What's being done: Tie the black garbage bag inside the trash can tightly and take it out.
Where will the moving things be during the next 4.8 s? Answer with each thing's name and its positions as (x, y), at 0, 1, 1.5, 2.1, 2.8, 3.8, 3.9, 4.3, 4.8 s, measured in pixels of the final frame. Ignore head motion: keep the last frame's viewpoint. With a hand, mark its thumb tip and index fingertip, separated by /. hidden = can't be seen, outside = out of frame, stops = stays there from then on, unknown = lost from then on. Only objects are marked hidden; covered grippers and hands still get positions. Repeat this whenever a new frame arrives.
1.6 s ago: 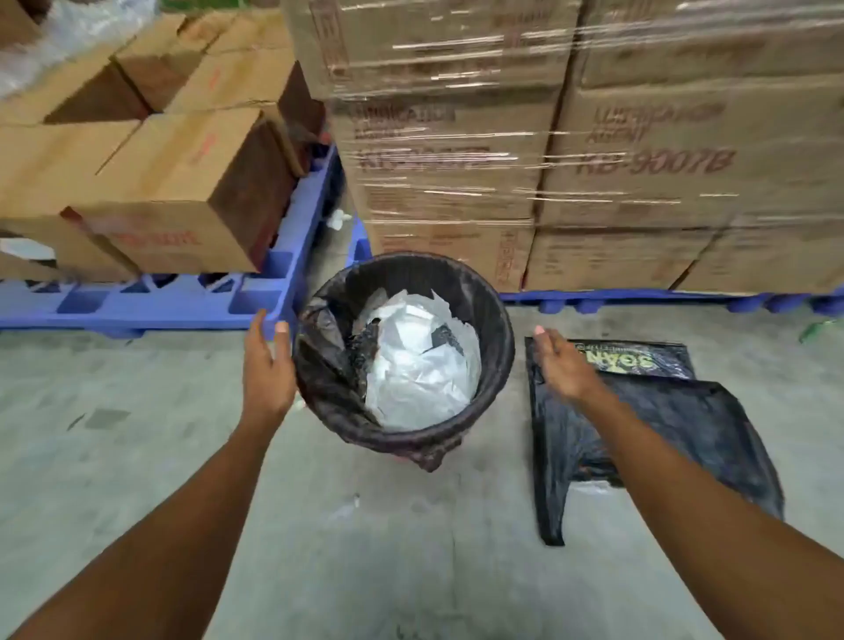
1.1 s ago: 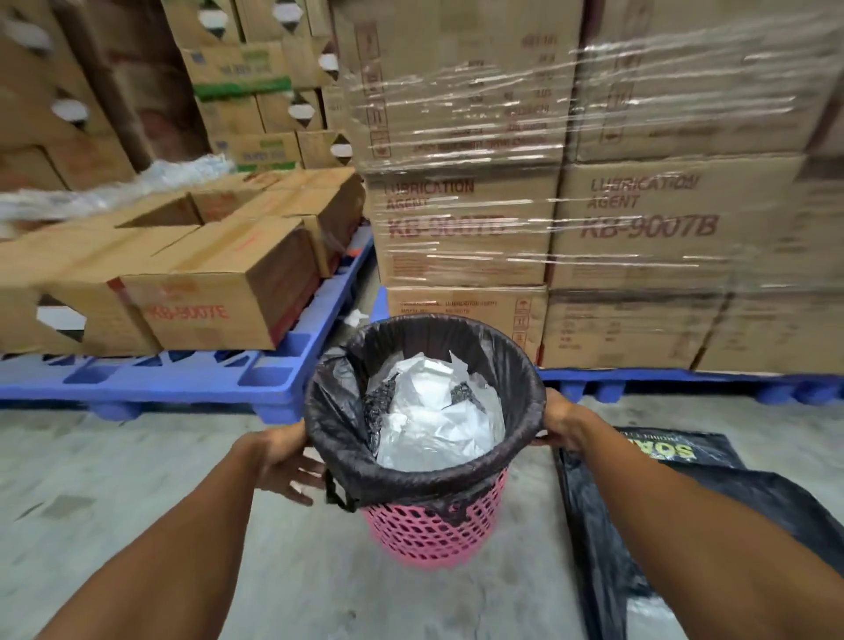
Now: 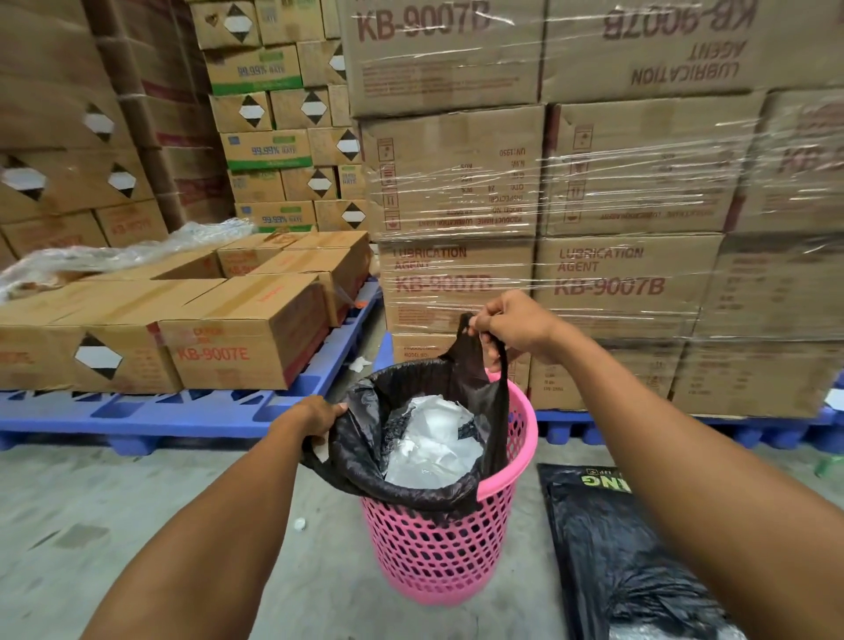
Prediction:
filled black garbage bag: (422, 435) (441, 426) (437, 442) (430, 432) (428, 427) (433, 426) (432, 415) (430, 415) (430, 438)
left hand: (348, 404)/(330, 429) (474, 329)/(488, 319) (452, 303)/(454, 310) (430, 326)/(442, 332) (437, 310)/(441, 324) (438, 309)/(429, 318) (439, 271)/(434, 288) (359, 314)/(359, 331) (316, 396)/(306, 400)
right hand: (476, 322)/(474, 337) (481, 294)/(485, 308) (392, 381)/(408, 391) (440, 322)/(459, 338) (453, 284)/(455, 302) (451, 317)/(457, 339) (461, 280)/(470, 302) (544, 325)/(550, 344) (572, 382)/(579, 398)

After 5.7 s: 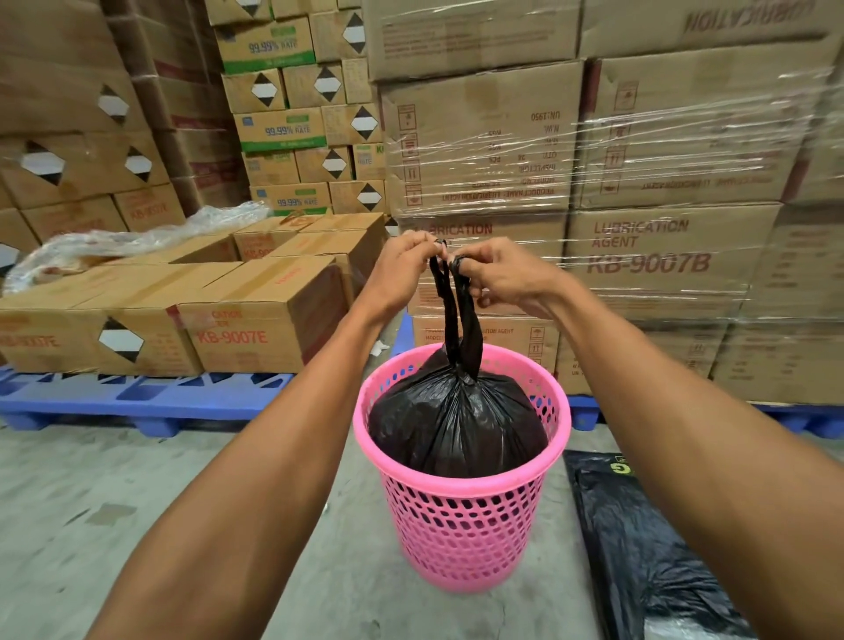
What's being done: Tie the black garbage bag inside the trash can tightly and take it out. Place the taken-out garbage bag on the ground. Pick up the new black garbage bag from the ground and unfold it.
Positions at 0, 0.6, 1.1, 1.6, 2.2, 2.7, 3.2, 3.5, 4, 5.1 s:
filled black garbage bag: (456, 420) (471, 417) (473, 404) (324, 309) (285, 468) (292, 490) (388, 524) stops
new black garbage bag: (646, 548) (646, 548) (646, 548) (646, 548) (646, 548) (646, 548) (646, 548) (646, 548) (735, 557) (756, 510)
left hand: (434, 247)/(445, 263) (485, 342)/(490, 360) (447, 297)/(452, 329) (246, 164)/(277, 201) (249, 387)/(249, 400) (273, 423)/(238, 433) (359, 321)/(343, 293) (548, 331)/(559, 326) (708, 595)/(711, 525) (698, 489)/(689, 501)
right hand: (458, 265)/(441, 278) (475, 235)/(462, 244) (554, 413)/(545, 391) (563, 405)/(554, 421) (558, 399)/(555, 414) (563, 403)/(552, 415) (597, 364)/(609, 382) (705, 418)/(711, 425) (783, 615)/(737, 526) (811, 496)/(781, 485)

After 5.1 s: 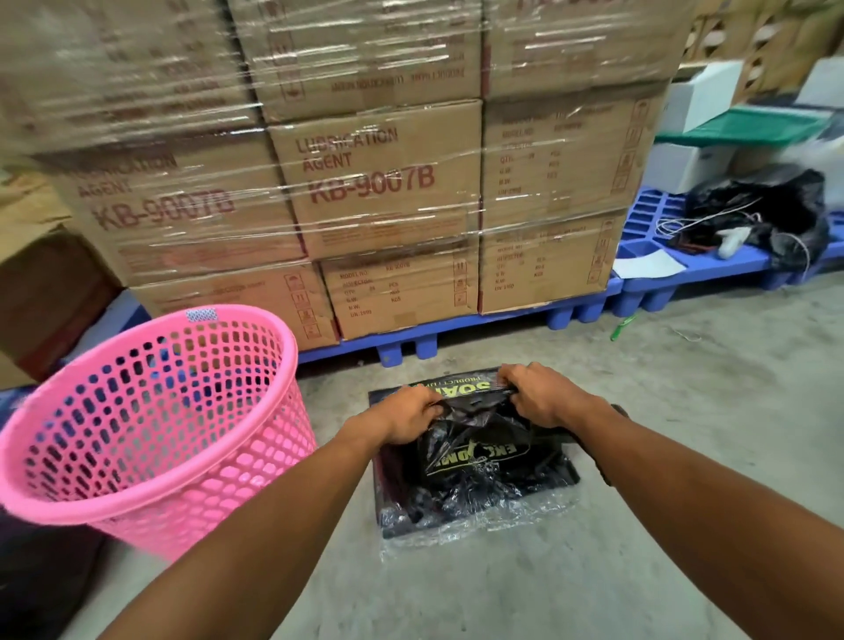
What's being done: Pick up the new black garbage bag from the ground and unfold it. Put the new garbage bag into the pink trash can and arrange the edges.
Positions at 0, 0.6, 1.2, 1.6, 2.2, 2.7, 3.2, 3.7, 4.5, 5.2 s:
new black garbage bag: (472, 420) (478, 423) (453, 381) (287, 162) outside (156, 403) (121, 400) (117, 393) (129, 415) (139, 406)
left hand: (439, 410)/(433, 423) (396, 371)/(417, 378) (373, 281)/(358, 276) (197, 15)/(211, 7) outside (71, 381)/(71, 387) outside/(42, 358) (100, 328)/(119, 326) (141, 328)/(152, 345) (63, 287)/(64, 288)
right hand: (522, 392)/(505, 387) (548, 365)/(522, 354) (512, 242)/(509, 250) outside outside (186, 319)/(201, 318) (278, 282)/(265, 274) (266, 278)/(238, 268) (179, 371)/(166, 323) (171, 521)/(159, 530)

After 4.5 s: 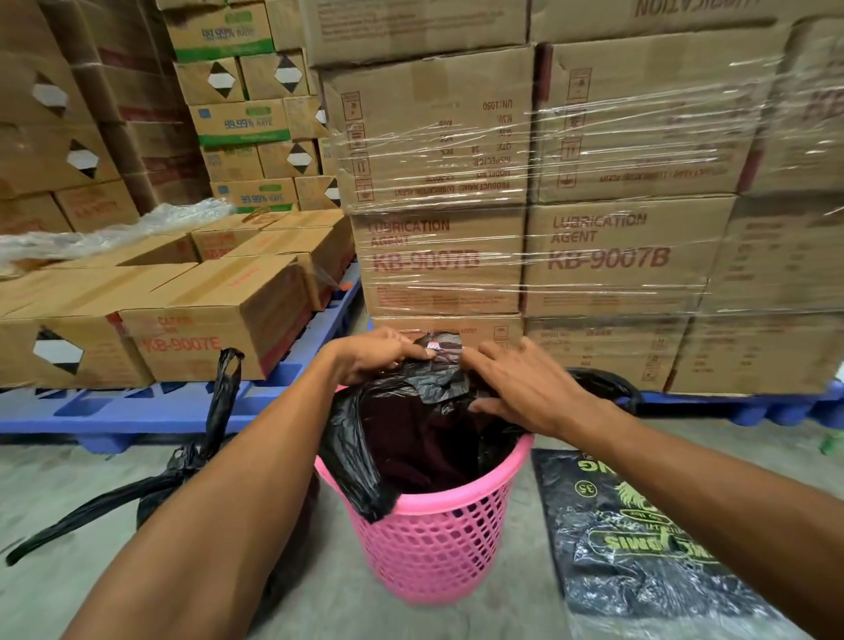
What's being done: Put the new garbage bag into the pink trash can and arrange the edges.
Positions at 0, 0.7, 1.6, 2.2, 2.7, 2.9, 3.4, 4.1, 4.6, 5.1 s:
new black garbage bag: (422, 429) (434, 423) (408, 420) (418, 440) (419, 442) (416, 443) (424, 432) (423, 437) stops
left hand: (436, 358)/(423, 371) (366, 314)/(358, 314) (373, 451)/(360, 379) (329, 497)/(354, 404) (314, 487)/(348, 396) (319, 441)/(354, 406) (356, 381)/(348, 372) (376, 359)/(363, 359) (362, 334)/(372, 368) (326, 409)/(341, 417)
right hand: (473, 400)/(467, 358) (517, 535)/(506, 540) (424, 414)/(423, 417) (518, 484)/(518, 385) (539, 440)/(504, 387) (497, 416)/(489, 411) (479, 377)/(496, 369) (465, 345)/(470, 352) (488, 339)/(479, 355) (520, 360)/(507, 385)

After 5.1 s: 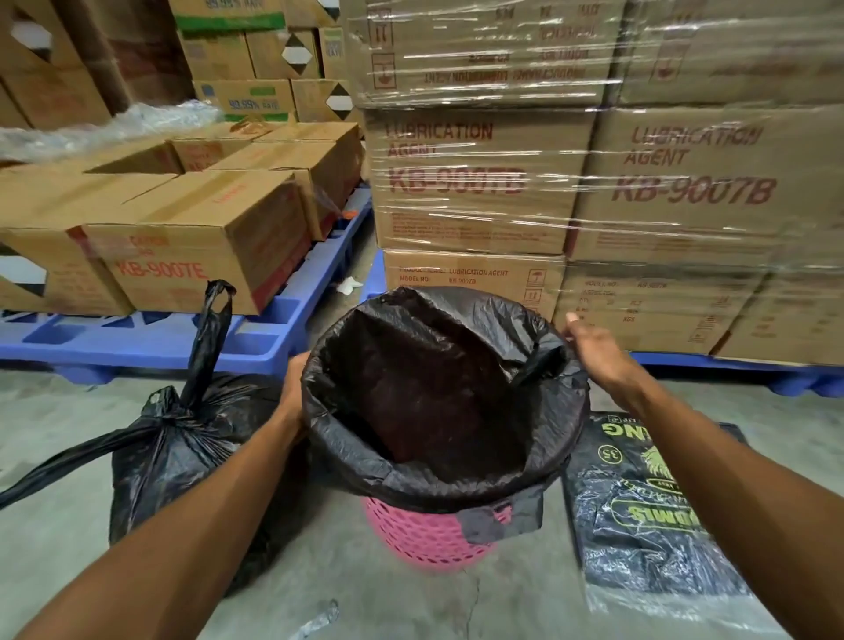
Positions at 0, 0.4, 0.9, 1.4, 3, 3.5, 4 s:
left hand: (327, 357)/(345, 368) (432, 286)/(441, 301) (469, 374)/(474, 374) (424, 364)/(426, 370) unknown
right hand: (567, 313)/(545, 340) (432, 433)/(454, 445) (440, 460)/(462, 445) (464, 402)/(461, 410) unknown

